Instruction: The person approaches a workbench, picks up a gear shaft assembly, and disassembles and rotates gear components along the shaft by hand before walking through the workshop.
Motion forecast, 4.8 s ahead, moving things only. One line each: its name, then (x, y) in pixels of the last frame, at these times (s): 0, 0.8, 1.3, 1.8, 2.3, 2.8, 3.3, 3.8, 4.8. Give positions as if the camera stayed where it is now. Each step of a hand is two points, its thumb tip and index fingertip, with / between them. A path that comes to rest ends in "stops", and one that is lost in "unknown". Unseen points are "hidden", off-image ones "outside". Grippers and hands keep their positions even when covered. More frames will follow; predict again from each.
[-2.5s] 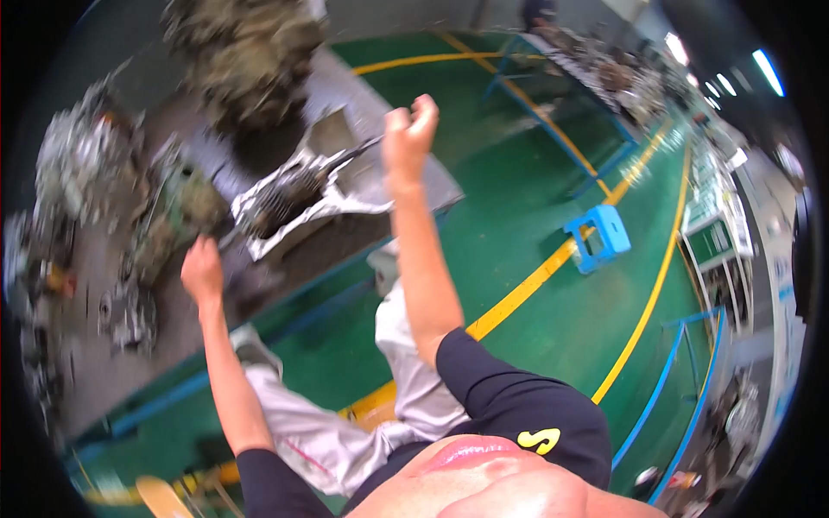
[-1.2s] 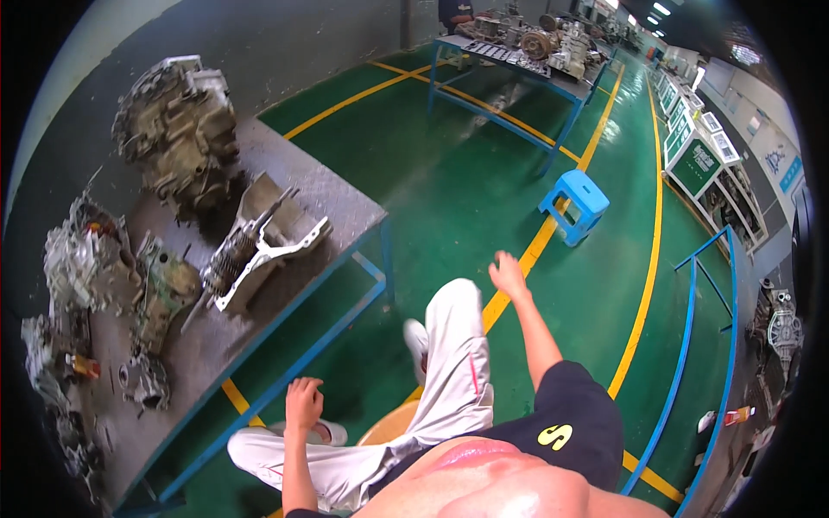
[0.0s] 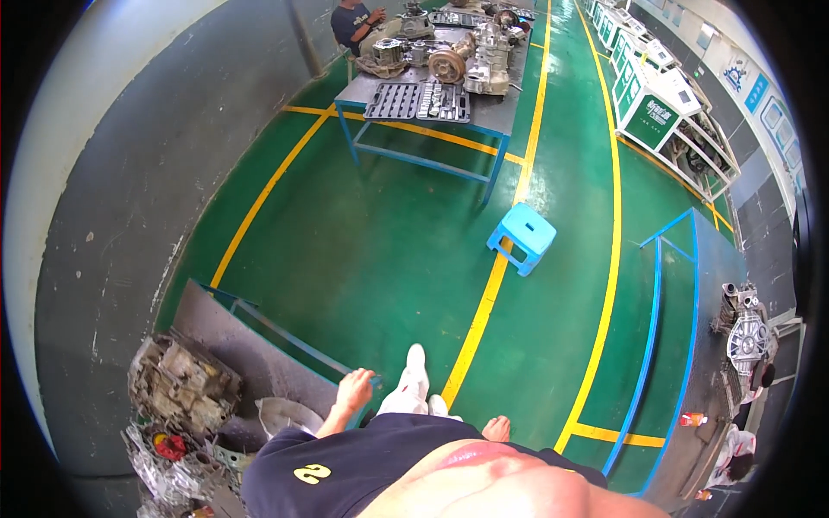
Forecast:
left hand: (368, 384)/(372, 376) (337, 258)/(340, 247) (301, 192)/(301, 189) (281, 227)/(283, 230) (252, 157)/(254, 160) (264, 131)/(265, 135) (281, 101)/(282, 105) (299, 79)/(298, 83) (326, 53)/(326, 56)
right hand: (494, 420)/(500, 417) (415, 260)/(422, 247) (395, 153)/(397, 147) (379, 148)/(383, 150) (348, 124)/(352, 125) (348, 99)/(354, 99) (361, 66)/(368, 63) (376, 49)/(388, 45) (385, 52)/(389, 58)

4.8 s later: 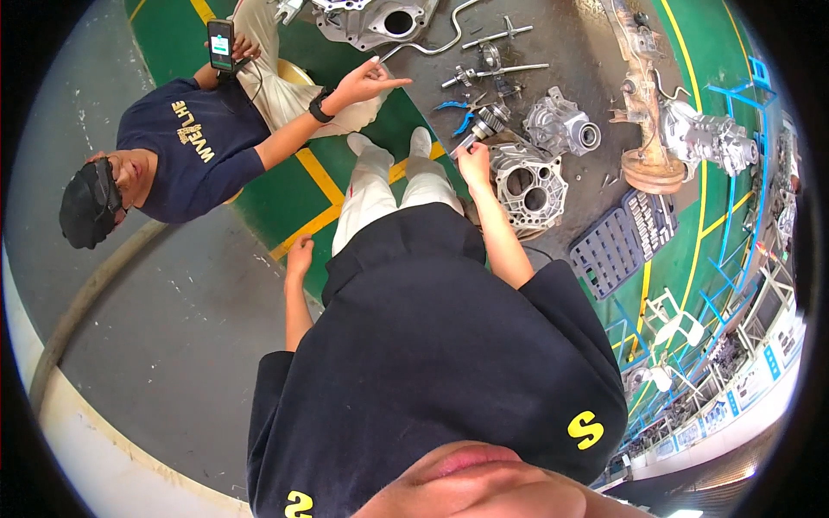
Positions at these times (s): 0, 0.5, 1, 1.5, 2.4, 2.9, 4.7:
right hand: (457, 149)/(469, 145) (462, 144)/(468, 150) (466, 137)/(474, 145) stops

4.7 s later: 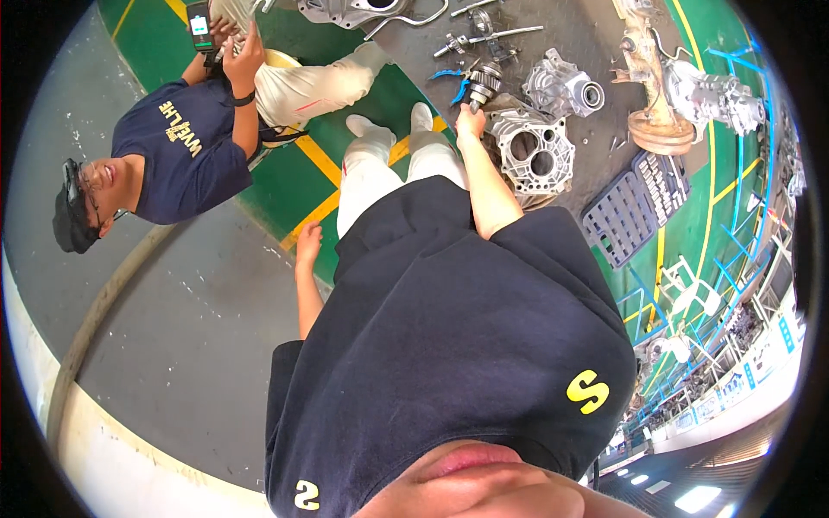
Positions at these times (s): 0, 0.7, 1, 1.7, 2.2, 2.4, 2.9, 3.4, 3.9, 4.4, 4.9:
large multi-gear shaft assembly: (481, 88) (483, 82) (480, 78) outside outside outside outside outside outside outside outside
left hand: (319, 226)/(318, 222) (318, 228)/(317, 224) (313, 220)/(312, 213) (309, 159)/(307, 150) (299, 179)/(300, 174) (308, 180)/(310, 176) (306, 170)/(309, 165) (309, 164)/(314, 161) (314, 171)/(318, 167) (316, 157)/(319, 153) (311, 151)/(315, 148)
right hand: (464, 105)/(467, 111) (470, 100)/(471, 107) (466, 98)/(470, 102) (435, 25)/(444, 18) outside outside outside outside unknown

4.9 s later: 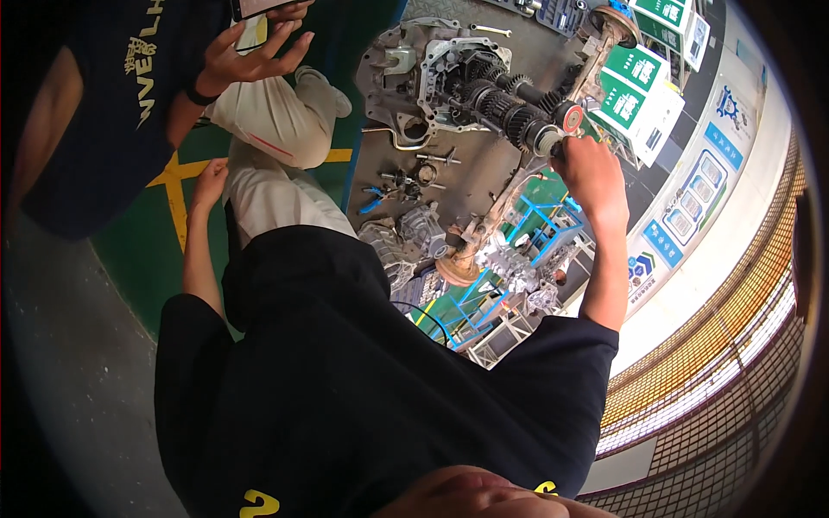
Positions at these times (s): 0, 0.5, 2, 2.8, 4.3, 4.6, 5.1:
large multi-gear shaft assembly: (516, 118) (528, 121) (501, 98) stops
left hand: (224, 167)/(224, 160) (205, 170)/(205, 165) (187, 191)/(187, 186) (187, 255)/(186, 261) (187, 273)/(182, 261) (191, 261)/(186, 248) (219, 243)/(215, 228)
right hand: (557, 163)/(571, 161) (568, 155)/(582, 147) (382, 188)/(376, 183) (350, 199)/(344, 196) (381, 165)/(376, 169) (387, 164)/(378, 164) (378, 179)/(371, 175)

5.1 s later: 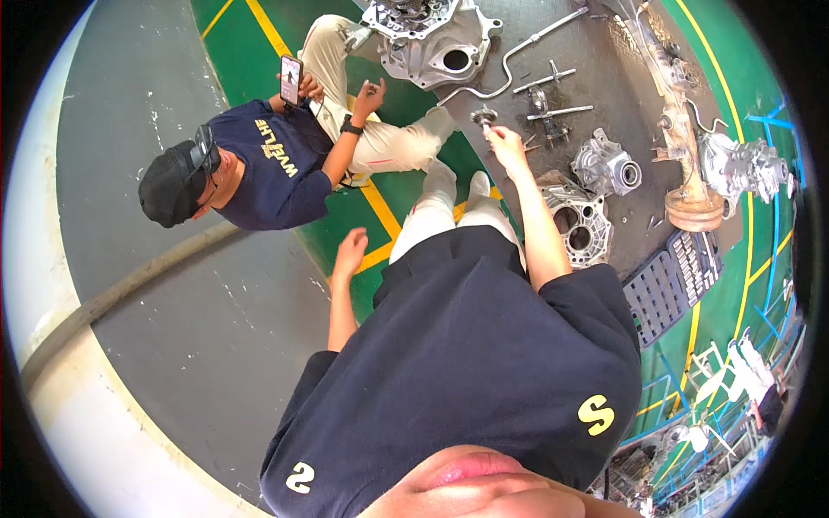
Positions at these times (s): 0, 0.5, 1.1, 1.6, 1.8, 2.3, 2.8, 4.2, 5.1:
small gear on a short shaft: (484, 118) (412, 132) (405, 144) (415, 142) (419, 142) (436, 148) (438, 155) (448, 177) (445, 183)
left hand: (364, 239)/(363, 231) (390, 160)/(392, 139) (406, 166)/(396, 131) (414, 156)/(409, 139) (416, 153)/(415, 145) (421, 154)/(433, 157) (425, 162)/(438, 168) (442, 186)/(442, 170) (441, 193)/(442, 178)
right hand: (485, 131)/(485, 135) (429, 157)/(431, 148) (426, 167)/(430, 155) (432, 166)/(436, 158) (435, 166)/(438, 161) (446, 171)/(446, 168) (448, 172)/(451, 172) (460, 163)/(452, 156) (453, 166)/(452, 167)

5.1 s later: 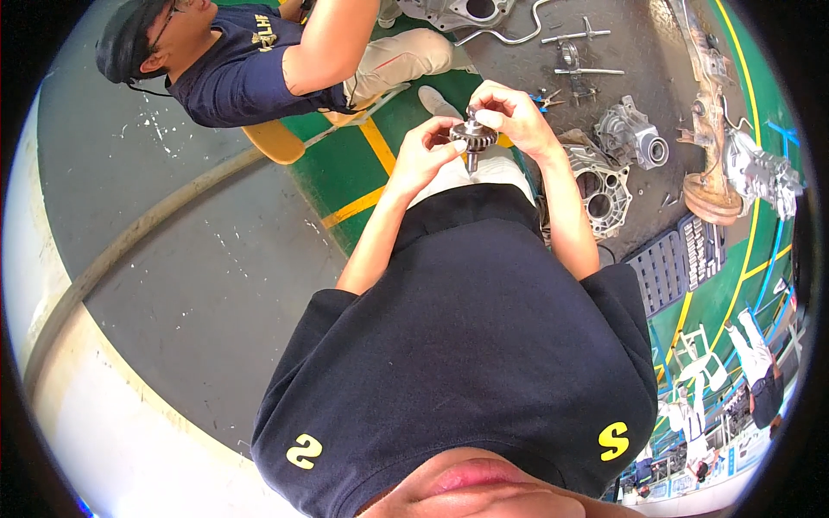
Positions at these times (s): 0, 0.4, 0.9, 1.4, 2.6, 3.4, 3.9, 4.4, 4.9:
small gear on a short shaft: (473, 135) (475, 133) (477, 132) (476, 137) (467, 137) (478, 143) (490, 154) (522, 168) (617, 229)
left hand: (464, 144)/(463, 126) (466, 145)/(466, 127) (464, 142)/(467, 127) (465, 146)/(468, 131) (456, 144)/(459, 133) (466, 145)/(470, 135) (484, 150)/(486, 147) (522, 172)/(518, 157) (618, 242)/(624, 210)
right hand: (480, 115)/(478, 116) (481, 101)/(478, 99) (480, 93)/(476, 90) (479, 97)/(477, 99) (466, 103)/(466, 104) (495, 111)/(494, 114) (519, 145)/(521, 152) (543, 173)/(530, 180) (606, 244)/(599, 229)

